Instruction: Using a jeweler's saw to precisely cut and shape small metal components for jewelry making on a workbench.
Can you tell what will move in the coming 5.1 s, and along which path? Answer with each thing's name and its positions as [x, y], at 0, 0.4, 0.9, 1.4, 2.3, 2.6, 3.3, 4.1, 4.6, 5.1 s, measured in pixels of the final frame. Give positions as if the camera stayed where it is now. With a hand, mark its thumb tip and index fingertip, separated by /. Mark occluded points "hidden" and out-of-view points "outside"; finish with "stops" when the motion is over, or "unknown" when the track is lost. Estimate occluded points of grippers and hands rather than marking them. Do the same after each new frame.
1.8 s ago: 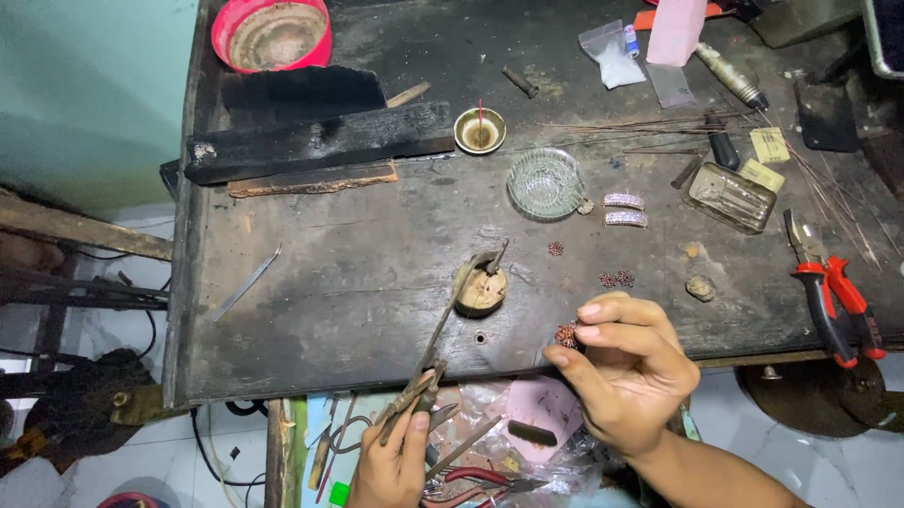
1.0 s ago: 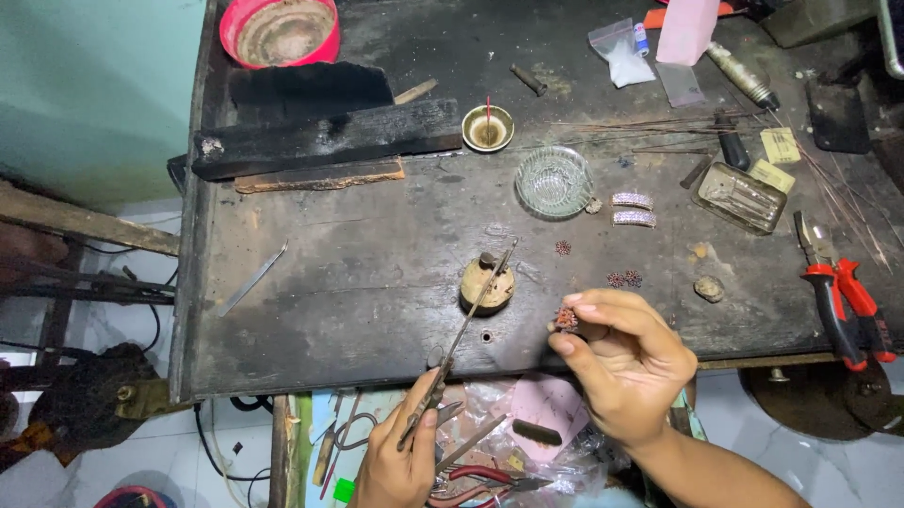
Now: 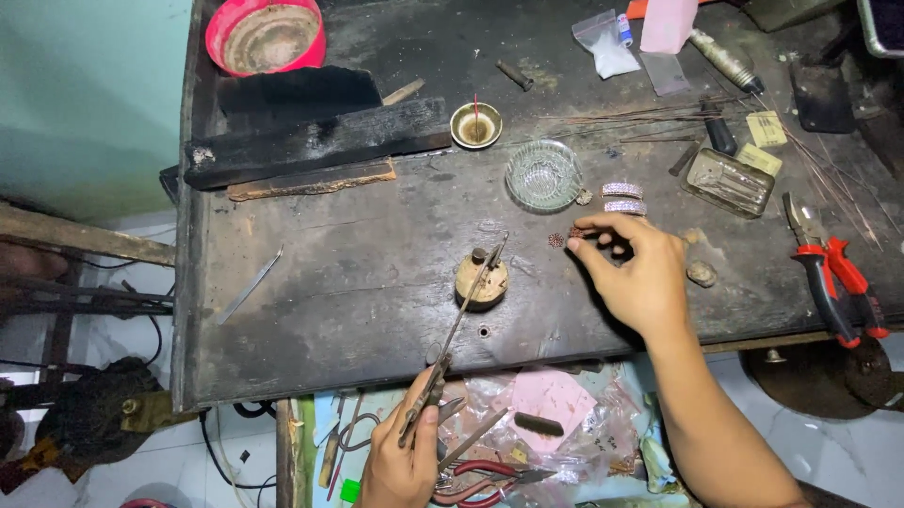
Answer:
jeweler's saw: [451, 339] [450, 340] [453, 334] [456, 334] [462, 334] [465, 333] [461, 336] [538, 325] stops
small copper flower ornament: [609, 269] [609, 269] [609, 269] [547, 270] [521, 294] [518, 294] [510, 286] [493, 273] stops
left hand: [428, 410]/[430, 367] [429, 412]/[429, 367] [429, 410]/[430, 366] [430, 406]/[434, 364] [429, 406]/[435, 362] [429, 410]/[434, 364] [432, 412]/[430, 364] [456, 387]/[460, 413] [457, 389]/[464, 403] [452, 387]/[462, 392]
right hand: [572, 242]/[577, 227] [622, 237]/[619, 221] [612, 280]/[601, 259] [562, 276]/[542, 265] [534, 294]/[525, 285] [538, 292]/[524, 286] [522, 288]/[519, 276] [499, 284]/[503, 277] [502, 282]/[506, 277] [507, 280]/[507, 275]

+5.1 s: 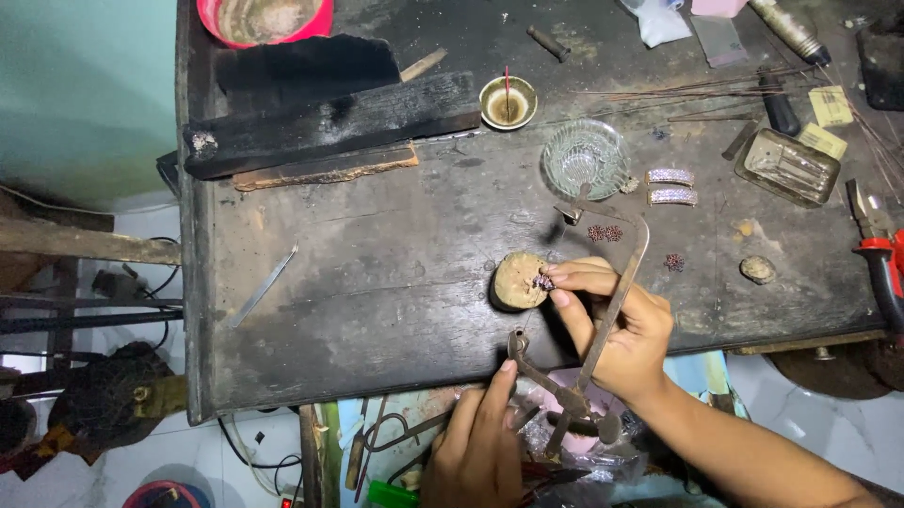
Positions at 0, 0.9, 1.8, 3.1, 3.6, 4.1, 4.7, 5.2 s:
jeweler's saw: [597, 341] [604, 336] [602, 341] [600, 353] [604, 344] [600, 361] [593, 385] [598, 369]
left hand: [500, 412]/[509, 414] [515, 408]/[521, 355] [508, 419]/[517, 364] [508, 421]/[514, 370] [511, 412]/[515, 365] [507, 415]/[510, 437] [501, 450]/[505, 411] [505, 434]/[511, 390]

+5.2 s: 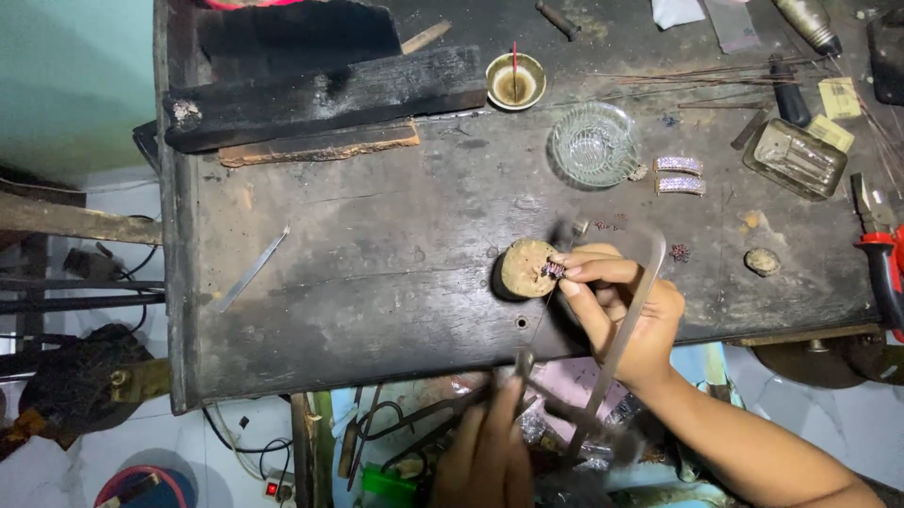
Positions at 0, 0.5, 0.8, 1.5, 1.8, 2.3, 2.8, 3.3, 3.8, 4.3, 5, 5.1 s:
jeweler's saw: [610, 361] [618, 340] [602, 379] [589, 369] [564, 358] [486, 334] [465, 330] [459, 331] [454, 339] [456, 334] [604, 369] [603, 370]
left hand: [512, 427]/[519, 382] [516, 410]/[522, 362] [509, 441]/[512, 401] [495, 444]/[504, 404] [496, 439]/[500, 395] [501, 417]/[521, 392] [493, 423]/[511, 389] [489, 428]/[504, 396] [481, 428]/[499, 397] [489, 424]/[500, 388] [503, 434]/[508, 397] [501, 431]/[505, 401]

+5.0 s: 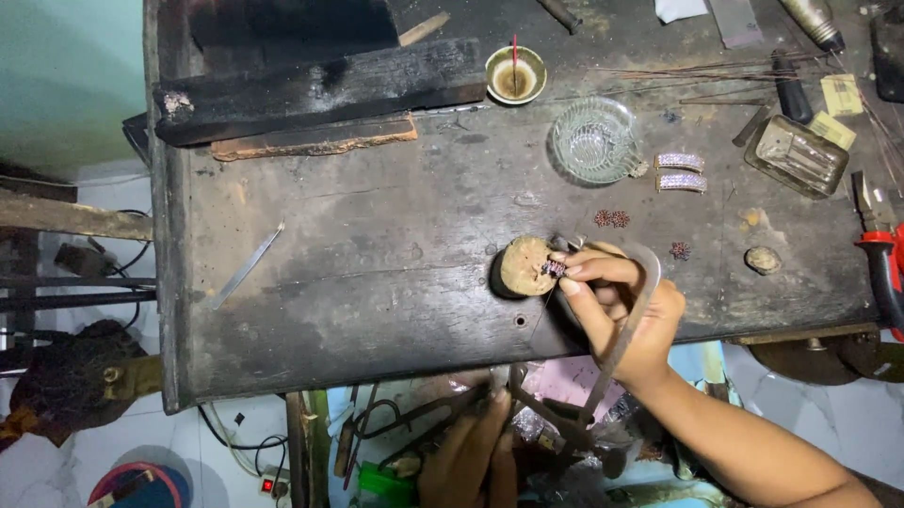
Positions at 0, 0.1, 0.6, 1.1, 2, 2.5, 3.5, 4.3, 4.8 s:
jeweler's saw: [607, 370] [606, 370] [604, 375] [606, 366] [607, 365] [548, 346] [432, 321] [435, 323] [626, 350]
small copper flower ornament: [554, 268] [552, 267] [553, 268] [554, 268] [554, 267] [552, 267] [643, 333] [612, 292] [557, 267]
left hand: [504, 435]/[509, 397] [502, 432]/[507, 402] [505, 434]/[508, 406] [500, 435]/[509, 399] [501, 434]/[508, 397] [473, 446]/[463, 401] [470, 424]/[475, 383] [468, 423]/[463, 383] [516, 427]/[520, 379]
right hand: [569, 280]/[575, 277] [568, 281]/[572, 280] [568, 281]/[574, 280] [568, 280]/[575, 280] [569, 282]/[576, 282] [569, 278]/[576, 277] [633, 350]/[703, 361] [631, 299]/[625, 294] [569, 276]/[576, 268]

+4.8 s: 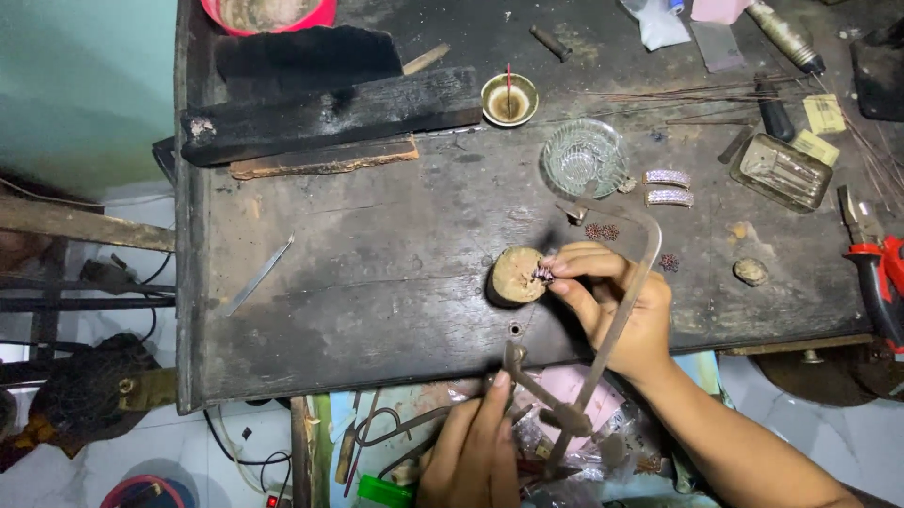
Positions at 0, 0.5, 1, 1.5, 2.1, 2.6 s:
jeweler's saw: [605, 350] [608, 340] [568, 333] [463, 327] stops
left hand: [502, 423]/[506, 377] [506, 401]/[513, 394] [497, 409]/[507, 362] [482, 422]/[496, 386] [484, 426]/[496, 390] [483, 434]/[492, 399]

